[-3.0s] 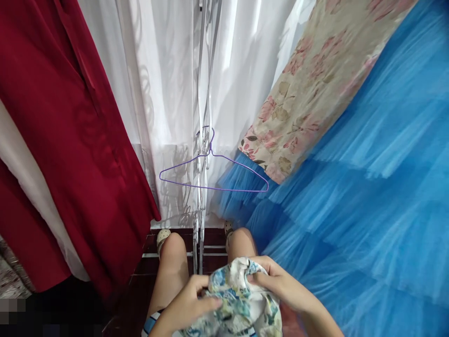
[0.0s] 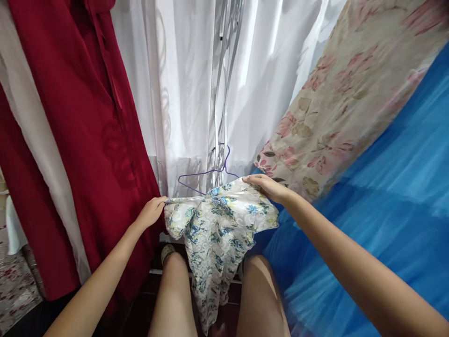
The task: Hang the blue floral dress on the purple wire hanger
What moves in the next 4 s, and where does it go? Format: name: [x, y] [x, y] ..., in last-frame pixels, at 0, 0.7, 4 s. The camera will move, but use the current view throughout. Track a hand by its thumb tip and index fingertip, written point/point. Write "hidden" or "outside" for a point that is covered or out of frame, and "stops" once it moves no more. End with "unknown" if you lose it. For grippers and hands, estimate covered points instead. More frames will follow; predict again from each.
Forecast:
blue floral dress: [216, 239] [223, 238] [197, 256]
purple wire hanger: hidden [224, 179] [219, 193]
left hand: [165, 202]/[171, 204] [193, 171]/[194, 173] unknown

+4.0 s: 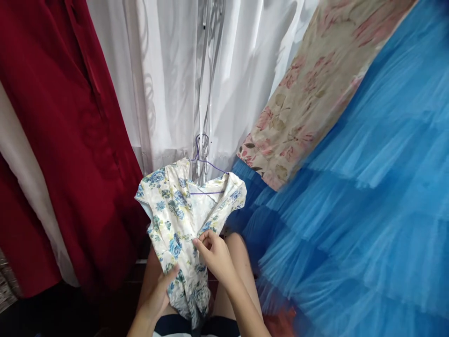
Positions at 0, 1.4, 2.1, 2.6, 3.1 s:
blue floral dress: [184, 234] [190, 208] [195, 224] [200, 213] [203, 268]
right hand: [197, 240]/[202, 245] [202, 171]/[204, 177] [203, 177]/[206, 185] [200, 218]/[203, 223] [203, 241]/[201, 242]

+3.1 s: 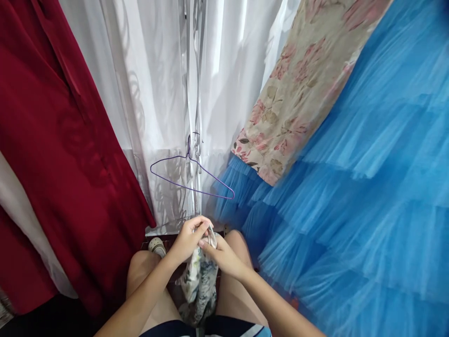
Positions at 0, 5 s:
blue floral dress: [200, 276] [197, 228]
left hand: [210, 224]/[213, 227] [204, 281]/[203, 266]
right hand: [199, 247]/[197, 247] [212, 264]/[213, 272]

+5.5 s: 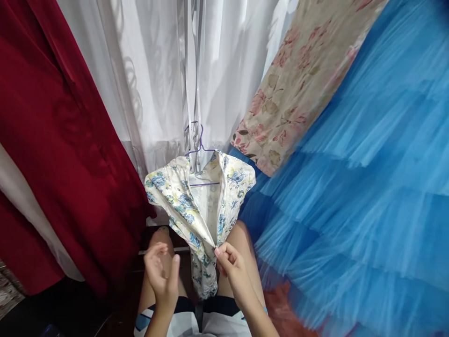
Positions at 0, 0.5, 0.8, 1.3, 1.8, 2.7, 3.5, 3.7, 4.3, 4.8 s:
blue floral dress: [200, 217] [192, 207] [191, 205] [200, 213] [203, 206] [213, 257] [191, 243] [195, 234] [194, 214] [188, 213]
left hand: [182, 254]/[173, 243] [210, 257]/[209, 264] [201, 255]/[202, 257] [202, 162]/[203, 165] unknown
right hand: [215, 248]/[221, 261] [209, 194]/[214, 203] [203, 157]/[206, 162] [203, 169]/[209, 174] [211, 200]/[216, 207] [216, 247]/[213, 242] [229, 194]/[229, 190] [236, 193]/[236, 196] [225, 177]/[225, 173] [222, 188]/[221, 192]

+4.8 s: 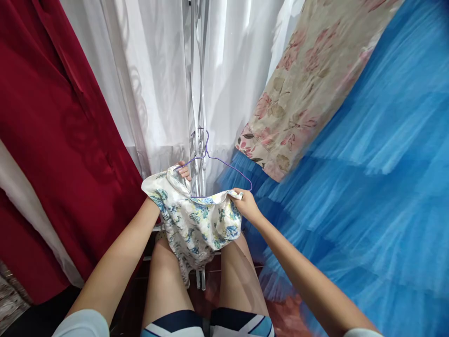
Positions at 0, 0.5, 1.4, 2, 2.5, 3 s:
blue floral dress: [194, 223] [210, 228] [208, 228] [208, 225] stops
purple wire hanger: [207, 174] [212, 165] [213, 165] [209, 165] [206, 164] [210, 159]
left hand: [180, 166]/[179, 168] [190, 174]/[181, 182] [184, 169]/[176, 177] unknown
right hand: [229, 196]/[228, 200] [249, 173]/[250, 160] [243, 178]/[242, 170] unknown

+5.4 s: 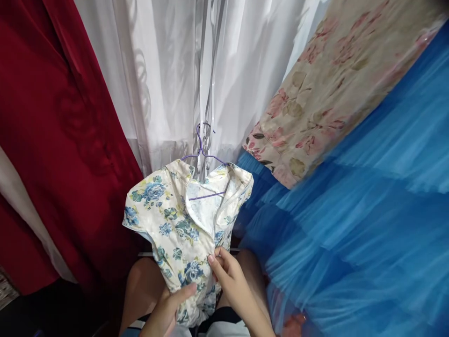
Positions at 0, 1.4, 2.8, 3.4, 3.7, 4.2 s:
blue floral dress: [188, 234] [189, 217] [191, 220] [186, 250] [204, 252] [225, 286]
right hand: [210, 260]/[213, 269] [202, 171]/[201, 178] [200, 192]/[203, 199] [198, 250]/[200, 257] [201, 270]/[197, 264] [237, 275]/[245, 284]

